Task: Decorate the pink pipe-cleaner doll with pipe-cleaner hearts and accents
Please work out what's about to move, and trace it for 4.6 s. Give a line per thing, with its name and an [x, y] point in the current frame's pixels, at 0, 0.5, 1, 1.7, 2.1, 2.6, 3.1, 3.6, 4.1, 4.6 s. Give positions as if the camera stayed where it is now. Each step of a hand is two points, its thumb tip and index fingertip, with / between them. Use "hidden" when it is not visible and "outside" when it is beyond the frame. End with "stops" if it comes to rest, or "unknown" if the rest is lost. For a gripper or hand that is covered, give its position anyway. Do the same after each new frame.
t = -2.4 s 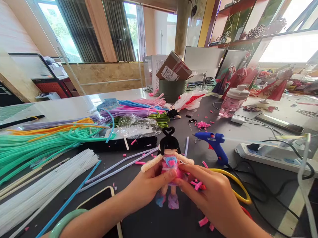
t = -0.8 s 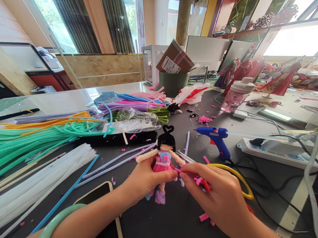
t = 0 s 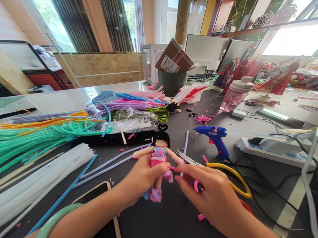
pink pipe-cleaner doll: [159, 162] [160, 164] [165, 168] [167, 167] [166, 163] [164, 167] [157, 170] stops
left hand: [174, 164]/[176, 163] [175, 167]/[179, 164] [176, 175]/[179, 170] [171, 175]/[176, 166] [171, 162]/[170, 176] [168, 162]/[168, 181] [114, 200]/[120, 175] outside/[121, 218] outside/[117, 228] [88, 208]/[86, 224]
right hand: [181, 173]/[174, 177] [178, 180]/[169, 182] [178, 179]/[177, 188] [178, 180]/[168, 175] [192, 161]/[185, 161] [191, 163]/[187, 159] [190, 166]/[185, 161] [188, 169]/[185, 167] [188, 171]/[185, 169] [187, 173]/[184, 171]

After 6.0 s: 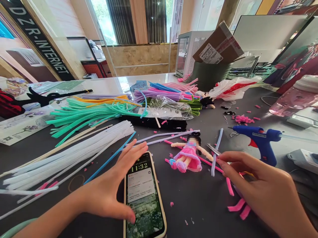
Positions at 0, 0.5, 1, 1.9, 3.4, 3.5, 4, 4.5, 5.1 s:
left hand: [139, 220]/[147, 150] [126, 159]/[134, 136] [137, 183]/[148, 150] [129, 187]/[146, 146] [135, 185]/[147, 147] [139, 182]/[146, 146] [132, 165]/[135, 138] [128, 160]/[133, 139] [130, 160]/[134, 141]
right hand: [223, 165]/[219, 164] [221, 165]/[218, 166] [220, 164]/[218, 165] [219, 166]/[217, 167] [219, 165]/[216, 166] [219, 166]/[216, 167] [209, 174]/[202, 174] [211, 176]/[200, 181] [207, 182]/[197, 170]

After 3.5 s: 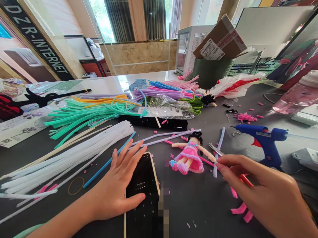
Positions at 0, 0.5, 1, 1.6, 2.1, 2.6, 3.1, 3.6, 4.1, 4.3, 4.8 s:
pink pipe-cleaner doll: [190, 155] [190, 155] [190, 155] [190, 155] [195, 155] [198, 158] stops
left hand: [139, 185]/[147, 148] [132, 168]/[134, 140] [128, 163]/[132, 140] [130, 163]/[134, 142] [131, 164]/[135, 143] [132, 164]/[135, 144] [132, 163]/[135, 143] [133, 162]/[137, 144] [133, 160]/[137, 144] [132, 160]/[136, 143] [131, 162]/[135, 145]
right hand: [223, 168]/[219, 169] [213, 177]/[205, 177] [214, 180]/[203, 184] [210, 184]/[200, 171] [211, 179]/[203, 171] [215, 177]/[208, 174] [218, 173]/[213, 173] [215, 171]/[212, 169] unknown

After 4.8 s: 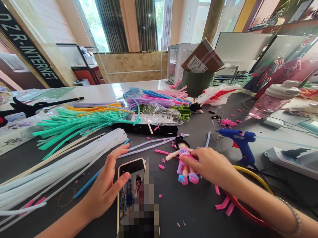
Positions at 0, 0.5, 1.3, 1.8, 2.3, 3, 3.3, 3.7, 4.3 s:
pink pipe-cleaner doll: [185, 161] [186, 140] [180, 132] [176, 139] [175, 143] [174, 147] [177, 144] [184, 136] [174, 147]
left hand: [124, 168]/[128, 152] [121, 162]/[124, 145] [176, 117]/[169, 122] [172, 125]/[163, 133] [170, 123]/[170, 115] [168, 132]/[179, 133] [168, 131]/[179, 135] [132, 92]/[129, 122] [174, 124]/[158, 136]
right hand: [182, 155]/[194, 171] [186, 137]/[187, 150] [180, 131]/[178, 134] [175, 141]/[174, 139] [175, 144]/[175, 146] [174, 148]/[175, 149] [177, 141]/[176, 144] [189, 131]/[183, 141] [174, 148]/[172, 148]

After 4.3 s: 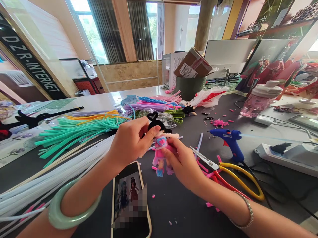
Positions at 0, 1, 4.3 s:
pink pipe-cleaner doll: [161, 147] [166, 143] [154, 174]
left hand: [158, 127]/[144, 138] [162, 142]/[155, 150] [104, 127]/[104, 122]
right hand: [162, 148]/[160, 149] [166, 142]/[165, 144] [163, 156]/[156, 160]

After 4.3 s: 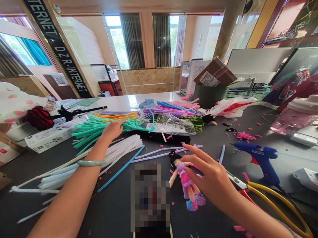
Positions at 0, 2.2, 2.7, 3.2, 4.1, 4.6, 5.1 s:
pink pipe-cleaner doll: [186, 178] [201, 183] stops
red and yellow scissors: [242, 186] [245, 186] [258, 184] [237, 202] [233, 228] [233, 229] [226, 229]
orange pipe cleaner: hidden hidden [158, 193] [176, 206] [191, 212] [191, 213] [189, 223]
right hand: [189, 162]/[181, 165] [275, 218]/[269, 208] [261, 221]/[259, 209] outside/[235, 213] outside outside outside

